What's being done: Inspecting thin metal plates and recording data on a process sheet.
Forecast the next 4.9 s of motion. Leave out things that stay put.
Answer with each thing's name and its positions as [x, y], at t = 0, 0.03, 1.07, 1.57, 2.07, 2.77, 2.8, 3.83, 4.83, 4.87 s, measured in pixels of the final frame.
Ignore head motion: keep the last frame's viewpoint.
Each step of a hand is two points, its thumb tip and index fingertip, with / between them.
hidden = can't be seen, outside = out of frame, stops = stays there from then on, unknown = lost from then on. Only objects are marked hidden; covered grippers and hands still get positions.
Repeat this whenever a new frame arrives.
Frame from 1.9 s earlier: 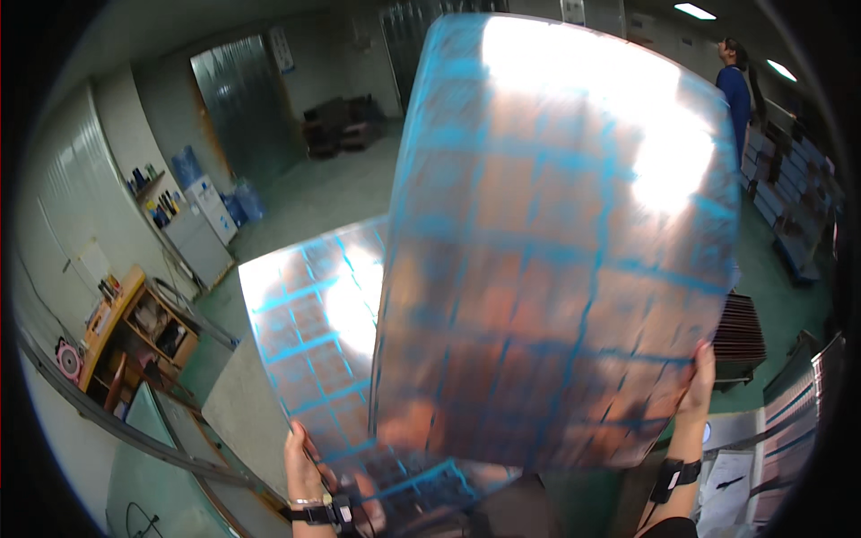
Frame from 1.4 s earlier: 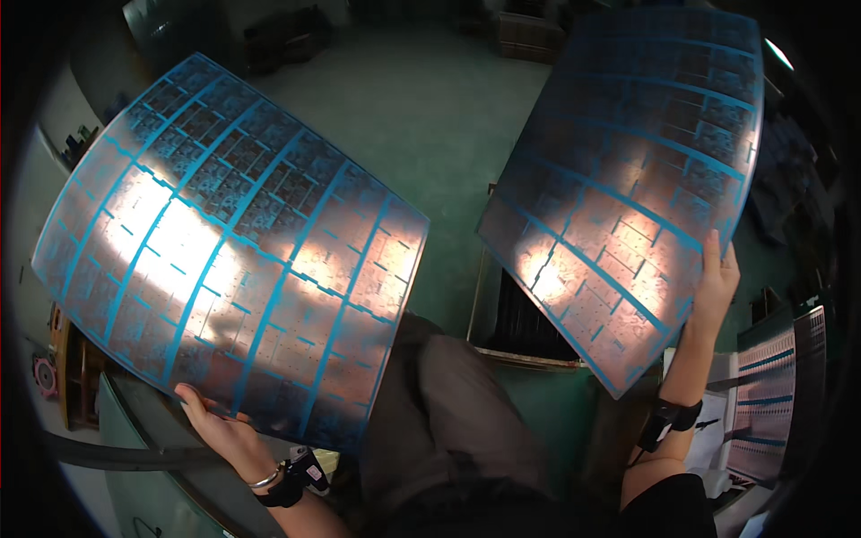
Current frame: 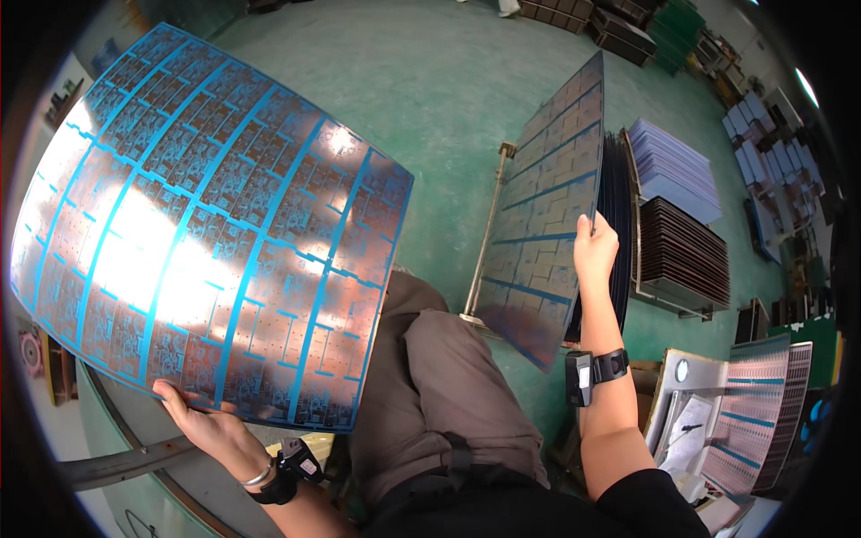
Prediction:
copper plate with blue grid: [549, 215] [547, 215] [539, 202] [515, 215] hidden hidden hidden hidden hidden hidden
copper plate with blue grid: [209, 222] [209, 221] [205, 220] [207, 214] [361, 182] [764, 294] [770, 307] [690, 289] [663, 248] [663, 247]
left hand: [153, 384]/[172, 379] [152, 385]/[173, 382] [151, 386]/[163, 370] [147, 385]/[162, 365] [176, 339]/[203, 342] [347, 167]/[362, 129] [362, 181]/[375, 144] [357, 292]/[362, 275] [404, 293]/[396, 271] [404, 293]/[397, 272]
right hand: [587, 216]/[585, 210] [586, 216]/[584, 211] [572, 181]/[578, 156] [520, 201]/[532, 179] [569, 197]/[560, 182] [776, 395]/[775, 376] [782, 401]/[783, 383] [697, 315]/[699, 308] [673, 249]/[672, 243] [673, 249]/[671, 243]

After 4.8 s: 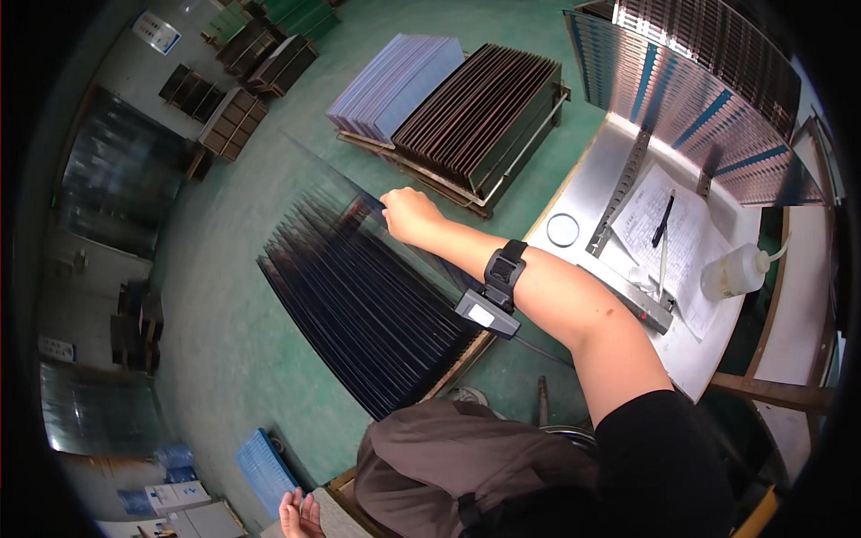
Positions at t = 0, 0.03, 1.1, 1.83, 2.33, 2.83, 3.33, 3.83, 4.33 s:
copper plate with blue grid: [383, 226] [383, 226] [410, 267] hidden hidden hidden hidden hidden hidden
left hand: [290, 507]/[291, 493] [291, 506]/[291, 493] [316, 499]/[321, 486] [343, 457]/[344, 436] [353, 423]/[360, 398] [421, 410]/[429, 393] [468, 388]/[475, 373] [487, 386]/[494, 373] [513, 386]/[521, 375]
right hand: [386, 214]/[386, 205] [387, 214]/[386, 205] [417, 248]/[418, 250] unknown

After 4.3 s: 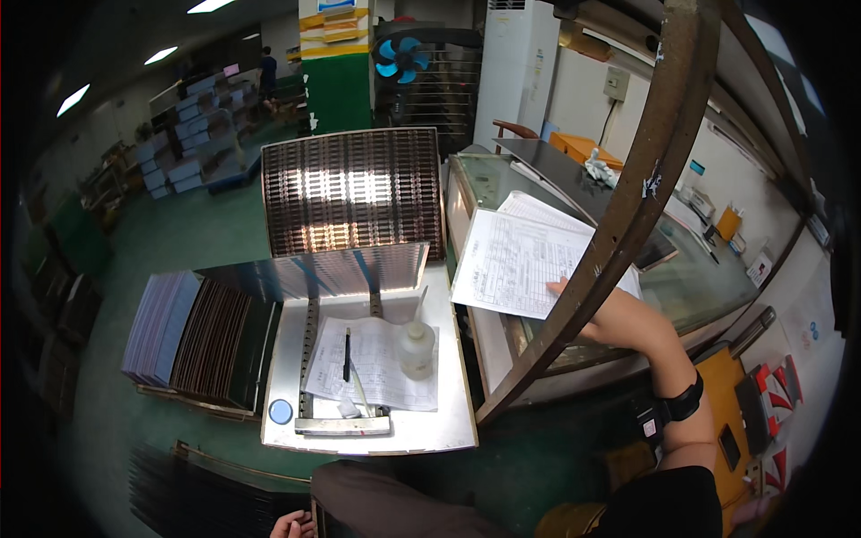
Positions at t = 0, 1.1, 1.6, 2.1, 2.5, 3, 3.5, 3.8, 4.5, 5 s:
process sheet in clear plastic sleeve: [531, 266] [309, 483] [265, 502] [278, 477] [300, 459] hidden hidden hidden [310, 434] [361, 437]
white ruled record pad: [538, 210] [538, 210] [538, 210] [538, 210] [538, 210] [538, 210] [538, 210] [538, 210] [538, 210] [561, 267]
dark rectangular board: [579, 186] [579, 186] [579, 186] [613, 207] [613, 190] [621, 200] stops
white pen with black tip: [707, 248] [707, 248] [707, 248] [707, 248] [707, 248] [707, 248] [707, 248] [703, 245] [681, 262] [640, 291]
left hand: [297, 523]/[304, 515] outside/[304, 524] [256, 516]/[258, 501] [289, 497]/[287, 477] [306, 509]/[296, 482] unknown
right hand: [570, 330]/[555, 295] outside [446, 457]/[423, 451] [623, 255]/[635, 232] [638, 243]/[630, 223] [679, 264]/[668, 247] [647, 210]/[643, 210] [704, 249]/[710, 238] [714, 248]/[714, 246] [632, 287]/[628, 267]

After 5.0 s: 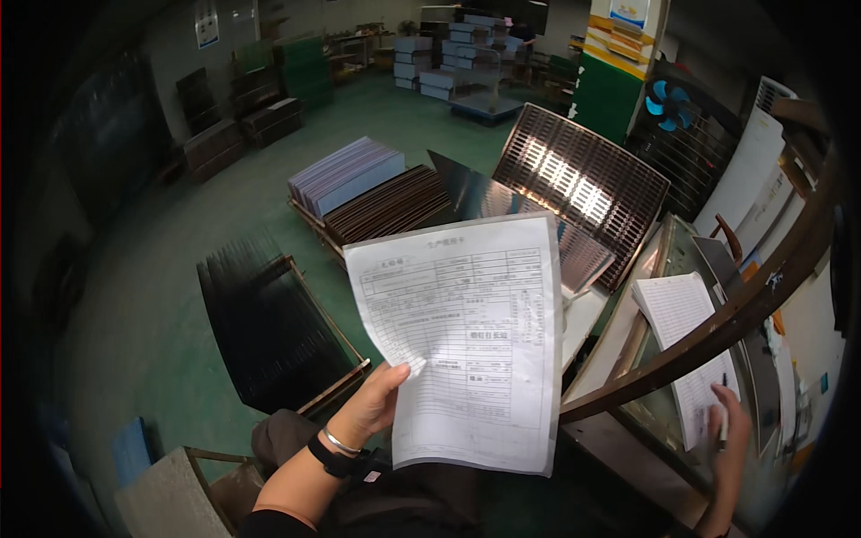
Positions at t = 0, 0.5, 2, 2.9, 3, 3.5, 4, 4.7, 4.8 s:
process sheet in clear plastic sleeve: [464, 343] [453, 343] [442, 339] [441, 344] [438, 342] [452, 351] stops
white ruled record pad: [689, 352] [693, 330] [715, 414] [712, 400] stops
white pen with black tip: [724, 410] [704, 397] [723, 491] [744, 381] stops
left hand: [406, 363]/[431, 349] [396, 367]/[425, 350] [378, 355]/[400, 347] [381, 364]/[398, 358] [385, 372]/[397, 360] [404, 382]/[410, 365] [405, 382]/[415, 367] [404, 387]/[408, 364] [400, 380]/[410, 365]
right hand: [721, 408]/[730, 391] [710, 398]/[707, 386] [723, 486]/[724, 479] [728, 371]/[722, 374] [719, 374]/[717, 376] [708, 382]/[710, 389] stops

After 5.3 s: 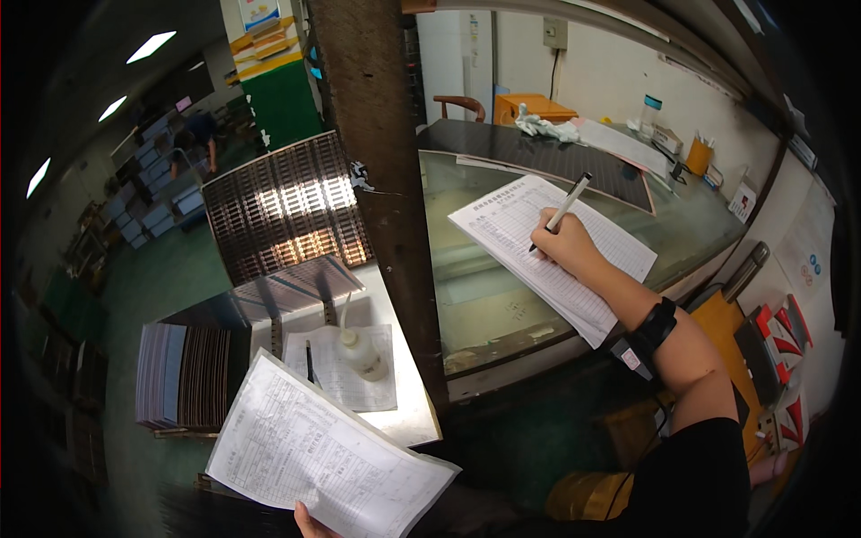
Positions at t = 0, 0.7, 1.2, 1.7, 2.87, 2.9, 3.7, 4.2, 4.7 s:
process sheet in clear plastic sleeve: [320, 452] [357, 440] [356, 444] [352, 448] [471, 407] [477, 406] [488, 409] [484, 413] [481, 414]
white pen with black tip: [562, 210] [593, 197] [598, 192] [591, 194] [603, 191] stops
left hand: [317, 508]/[307, 489] [339, 498]/[346, 478] [348, 503]/[348, 475] [340, 507]/[339, 481] [435, 484]/[429, 453] [441, 481]/[437, 449] [455, 480]/[454, 445] stops
right hand: [537, 233]/[543, 239] [567, 212]/[572, 216] [578, 203]/[582, 208] [569, 206]/[575, 212] [578, 202]/[585, 208] stops

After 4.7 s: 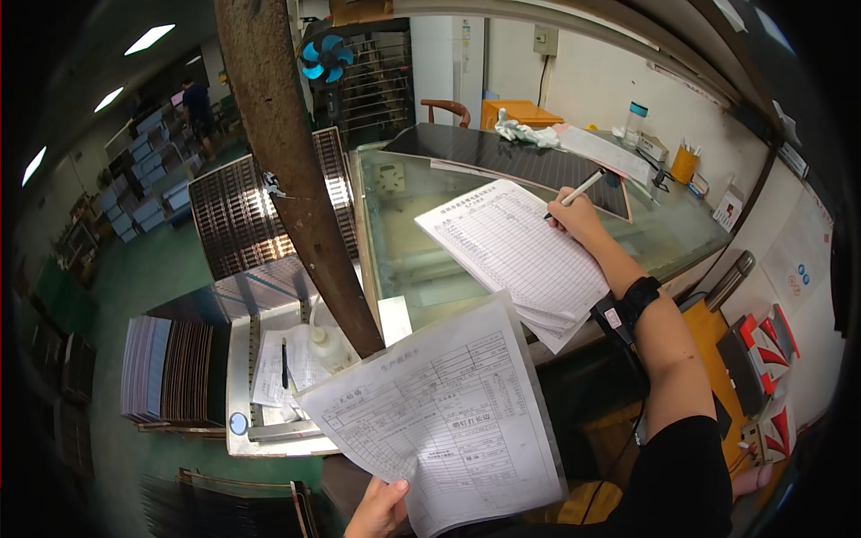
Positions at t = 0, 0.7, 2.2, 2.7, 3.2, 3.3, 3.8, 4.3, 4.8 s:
process sheet in clear plastic sleeve: [441, 414] [442, 415] [437, 392] [518, 276] [545, 260] [547, 259] [544, 248] [542, 253] [534, 250]
white pen with black tip: [576, 194] [577, 193] [602, 194] [658, 341] [616, 269] [619, 278] [638, 272] [586, 236] [554, 230]
left hand: [411, 481]/[415, 451] [408, 482]/[410, 449] [410, 477]/[408, 435] [490, 385]/[468, 331] [575, 339]/[571, 299] [574, 341]/[566, 303] [602, 347]/[573, 282] [543, 300]/[522, 265] [477, 302]/[484, 279]
right hand: [550, 204]/[558, 212] [552, 203]/[559, 210] [583, 185]/[574, 189] [619, 314]/[622, 297] [614, 244]/[614, 230] [616, 251]/[616, 237] [615, 241]/[614, 230] [560, 212]/[541, 206] [523, 245]/[530, 242]

